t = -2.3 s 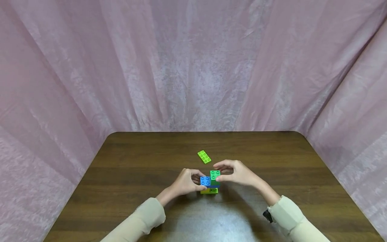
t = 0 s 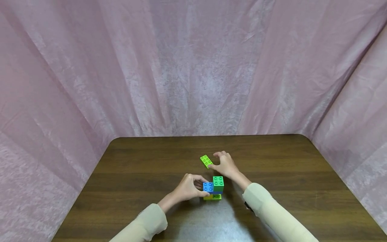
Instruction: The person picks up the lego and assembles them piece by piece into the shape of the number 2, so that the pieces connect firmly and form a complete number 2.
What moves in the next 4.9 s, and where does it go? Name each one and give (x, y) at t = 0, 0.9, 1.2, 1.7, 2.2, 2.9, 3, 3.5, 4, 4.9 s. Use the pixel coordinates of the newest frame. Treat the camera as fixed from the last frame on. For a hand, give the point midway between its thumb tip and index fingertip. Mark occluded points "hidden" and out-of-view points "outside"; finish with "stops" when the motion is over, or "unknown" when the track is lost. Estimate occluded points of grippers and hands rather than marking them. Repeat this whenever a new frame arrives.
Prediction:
lime green flat lego plate: (206, 161) (206, 161) (207, 161) (207, 162) (207, 161) (214, 158) (215, 159) (215, 156) (214, 157) (214, 173)
right hand: (209, 160) (207, 164) (207, 164) (206, 166) (208, 164) (215, 160) (216, 160) (218, 159) (216, 159) (217, 174)

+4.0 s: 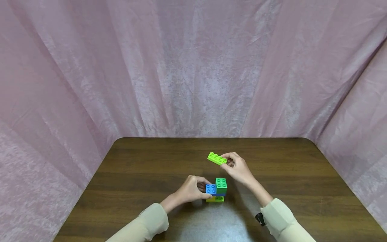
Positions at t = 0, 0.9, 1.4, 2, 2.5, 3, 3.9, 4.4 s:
lime green flat lego plate: (217, 159) (217, 175) (217, 177) (216, 181) stops
right hand: (220, 161) (220, 176) (220, 178) (220, 181) (220, 182) stops

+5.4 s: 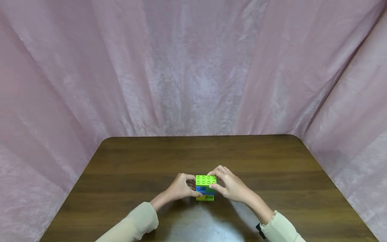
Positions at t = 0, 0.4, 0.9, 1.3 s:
lime green flat lego plate: (206, 180) (206, 180) (205, 170) (205, 160)
multicolored lego brick assembly: (206, 192) (206, 192) (205, 185) (205, 176)
left hand: (200, 190) (200, 190) (201, 181) (199, 172)
right hand: (207, 180) (207, 180) (207, 170) (208, 159)

